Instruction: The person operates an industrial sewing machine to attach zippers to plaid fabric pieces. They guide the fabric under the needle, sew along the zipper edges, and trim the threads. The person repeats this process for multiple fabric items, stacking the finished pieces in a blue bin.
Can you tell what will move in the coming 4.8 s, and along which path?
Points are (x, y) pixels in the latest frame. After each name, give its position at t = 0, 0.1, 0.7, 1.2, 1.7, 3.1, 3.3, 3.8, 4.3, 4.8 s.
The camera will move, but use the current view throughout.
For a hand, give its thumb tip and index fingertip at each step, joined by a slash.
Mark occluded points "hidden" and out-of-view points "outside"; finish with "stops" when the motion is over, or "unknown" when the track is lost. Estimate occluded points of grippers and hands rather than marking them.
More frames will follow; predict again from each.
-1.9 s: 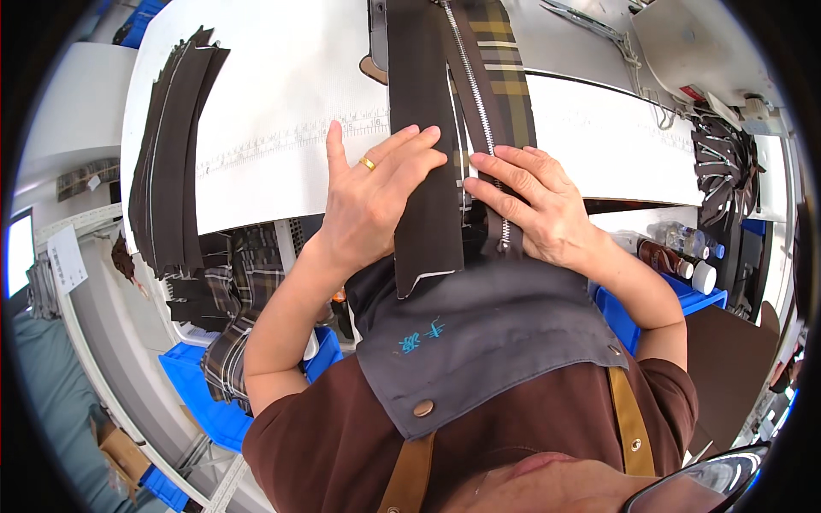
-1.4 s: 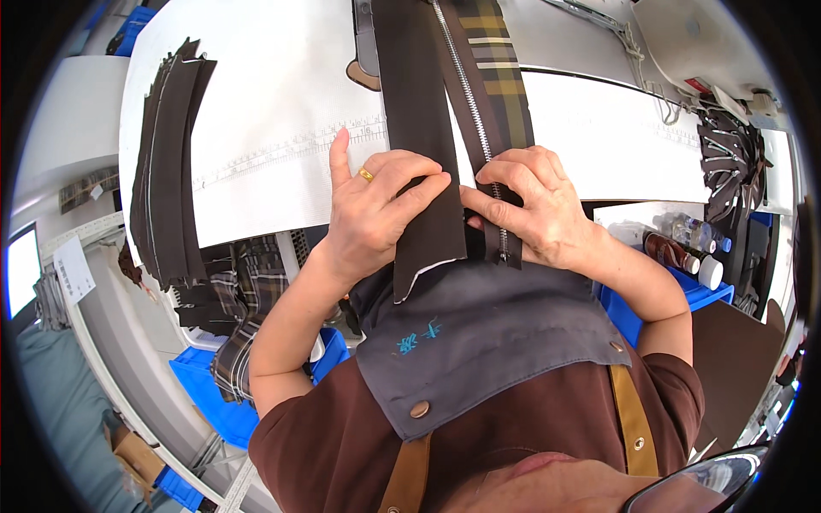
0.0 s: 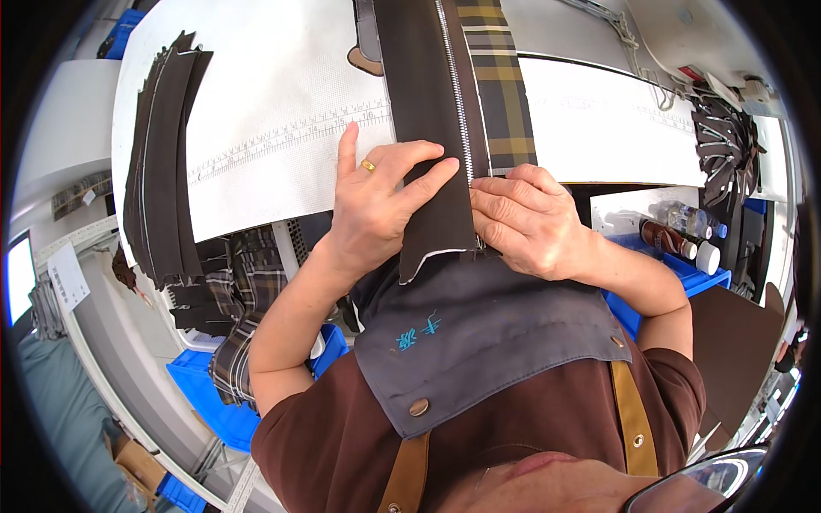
plaid fabric panel: (503, 103) (504, 102) (504, 98) (504, 104) (497, 74) (497, 79) (495, 74) (495, 66) (490, 48) (459, 145)
brown metal-toothed zipper: (462, 115) (462, 115) (460, 108) (463, 118) (462, 94) (458, 97) (456, 92) (457, 91) (453, 72) (446, 40)
dark brown fabric strip: (426, 128) (426, 128) (423, 123) (427, 129) (425, 108) (423, 105) (422, 99) (424, 99) (420, 83) (413, 55)
left hand: (430, 193)/(449, 163) (432, 194)/(450, 165) (439, 204)/(450, 167) (439, 204)/(453, 172) (400, 183)/(443, 168) (423, 53)/(425, 24) (421, 46)/(422, 21) (416, 56)/(421, 25) (422, 54)/(426, 14) (428, 52)/(425, 16)
right hand: (482, 228)/(472, 210) (483, 228)/(472, 209) (490, 232)/(474, 214) (495, 233)/(481, 216) (495, 199)/(469, 168) (501, 208)/(470, 181) (498, 204)/(468, 174) (488, 194)/(465, 157) (480, 180)/(460, 132) (478, 119)/(453, 80)

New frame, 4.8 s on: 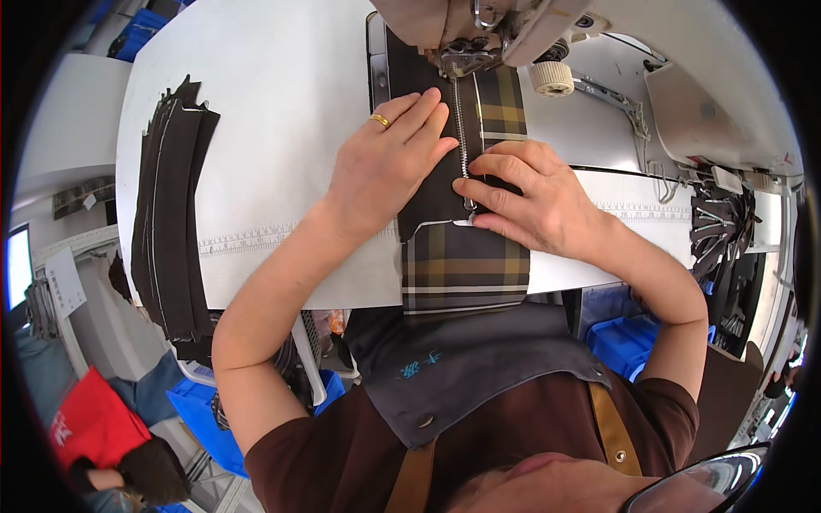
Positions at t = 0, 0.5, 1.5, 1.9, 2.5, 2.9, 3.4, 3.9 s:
plaid fabric panel: (464, 250) (463, 212) (460, 185) (455, 172) (459, 173) (458, 172) (461, 165) (455, 165)
brown metal-toothed zipper: (462, 135) (459, 111) (457, 93) hidden hidden hidden hidden hidden
dark brown fabric strip: (427, 147) (418, 86) (416, 70) hidden hidden hidden hidden hidden
left hand: (441, 143)/(442, 105) (440, 144)/(447, 112) (432, 108)/(445, 90) (433, 98)/(443, 87) (427, 101)/(447, 89) (430, 101)/(439, 88) (436, 92)/(437, 82) (435, 80)/(434, 77)
right hand: (485, 219)/(464, 186) (492, 152)/(477, 134) (495, 128)/(464, 109) (507, 81)/(496, 81) (488, 70)/(472, 68) (477, 101)/(467, 85) (462, 93)/(455, 80) (478, 116)/(489, 108)

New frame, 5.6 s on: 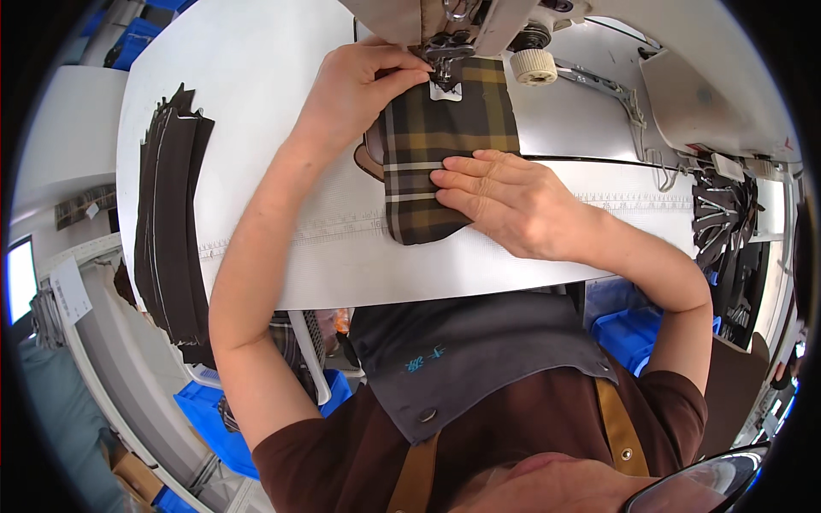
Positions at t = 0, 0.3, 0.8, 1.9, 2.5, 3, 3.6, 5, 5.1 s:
plaid fabric panel: (449, 144) (444, 141) (442, 145) (446, 156) (445, 149) (446, 149) (436, 107) (407, 187) (405, 184)
left hand: (420, 75)/(421, 71) (422, 79)/(421, 76) (420, 93)/(428, 84) (404, 89)/(425, 80) (401, 84)/(425, 75) (402, 93)/(421, 80) outside (460, 291)/(490, 243) (461, 293)/(491, 245)
right hand: (471, 211)/(456, 190) (463, 217)/(451, 194) (460, 219)/(449, 195) (483, 95)/(448, 81) (479, 93)/(446, 77) (484, 97)/(449, 80) (497, 101)/(482, 80) (446, 169)/(429, 156) (449, 169)/(437, 159)

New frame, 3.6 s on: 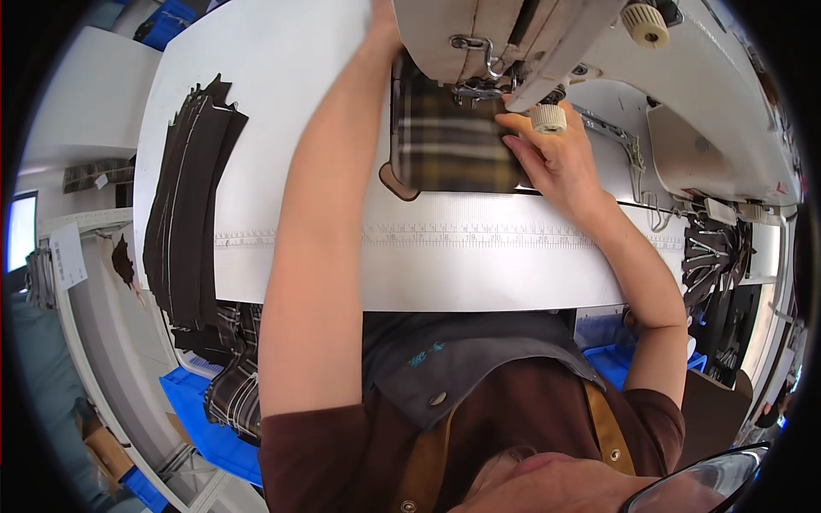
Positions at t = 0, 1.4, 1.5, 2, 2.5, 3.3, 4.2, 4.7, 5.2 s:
plaid fabric panel: (455, 135) (422, 207) (420, 204) (421, 215) (433, 202) (434, 205) (435, 213) (433, 222) (448, 175)
brown metal-toothed zipper: hidden (454, 224) (458, 225) (456, 254) (473, 223) (474, 220) (469, 222) (470, 221) (489, 199)
dark brown fabric strip: hidden (496, 240) (498, 241) (489, 249) (504, 225) (504, 222) (501, 230) (500, 227) (512, 212)
left hand: (402, 9)/outside (458, 309)/(491, 266) (458, 312)/(492, 268) (440, 156)/(453, 137) (438, 113)/(439, 90) (448, 153)/(453, 123) (440, 161)/(452, 139) (444, 146)/(455, 128) (218, 193)/(212, 177)
right hand: (513, 137)/(502, 117) (460, 195)/(446, 181) (462, 195)/(453, 184) (478, 197)/(468, 185) (493, 157)/(485, 147) (491, 154)/(492, 144) (474, 174)/(467, 138) (479, 174)/(470, 142) (492, 165)/(477, 135)

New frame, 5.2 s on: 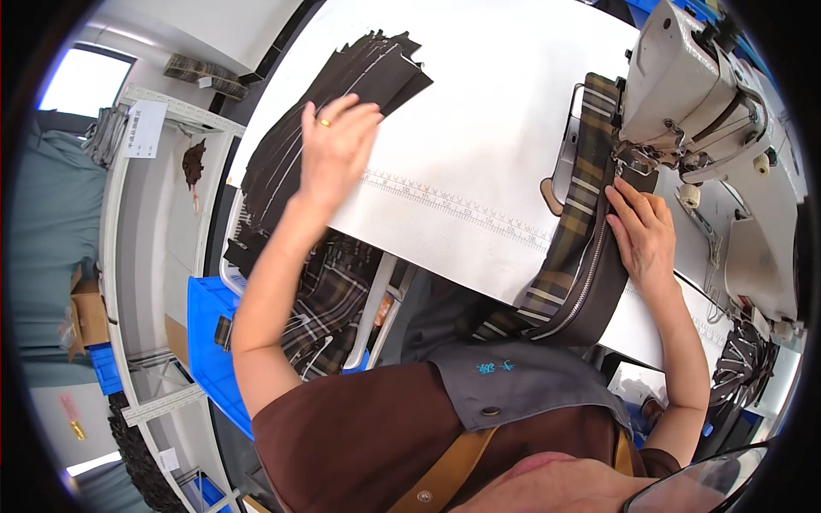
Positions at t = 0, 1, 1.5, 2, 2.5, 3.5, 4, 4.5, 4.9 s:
plaid fabric panel: (577, 212) (557, 236) (545, 289) (543, 290) (544, 290) (534, 298) stops
brown metal-toothed zipper: (602, 244) (583, 258) (585, 254) (583, 252) (584, 250) (580, 249) (576, 249) (576, 249) (566, 251)
dark brown fabric strip: (613, 263) (601, 278) (600, 277) (597, 278) (599, 274) (603, 259) (603, 259) (603, 259) (591, 259)
dark brown fabric strip: (327, 128) (476, 242) (539, 243) stops
left hand: (373, 131)/(374, 115) (459, 192)/(502, 169) (566, 182)/(597, 173) (570, 183)/(596, 172) (567, 197)/(603, 177) (550, 179)/(604, 178) (553, 182)/(599, 176) (565, 196)/(601, 175) (559, 190)/(600, 177)
right hand: (612, 217)/(613, 188) (605, 218)/(606, 191) (591, 232)/(605, 195) stops

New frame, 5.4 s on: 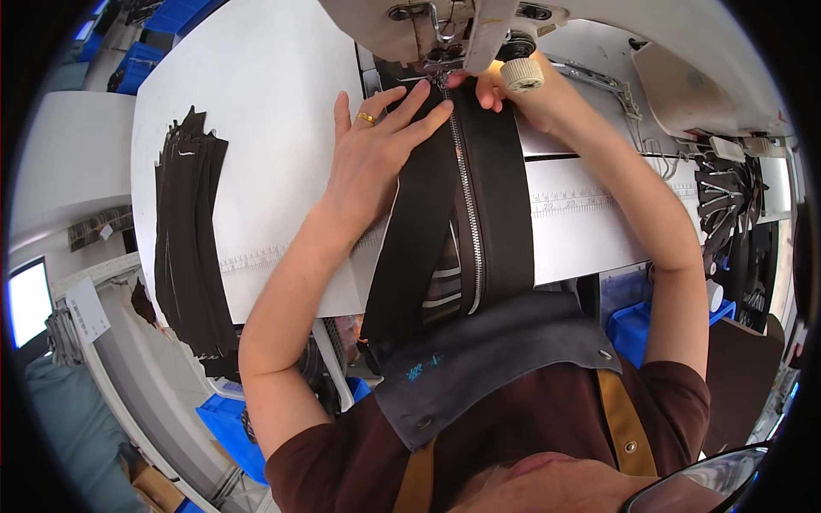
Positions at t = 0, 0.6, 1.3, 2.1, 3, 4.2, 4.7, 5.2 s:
dark brown fabric strip: (416, 218) (416, 220) (418, 220) (416, 219) (430, 213) (434, 241) (442, 210) (441, 202)
left hand: (400, 144)/(446, 105) (406, 146)/(435, 125) (413, 154)/(437, 120) (408, 136)/(434, 107) (435, 287)/(449, 255) (429, 248)/(451, 221) (427, 253)/(457, 235) (433, 143)/(434, 106)
right hand: (465, 64)/(461, 75) (450, 94)/(461, 78) (451, 88)/(462, 75) (497, 102)/(451, 78) (544, 272)/(504, 256) (509, 302)/(476, 271) (507, 300)/(480, 254) (508, 289)/(479, 259)

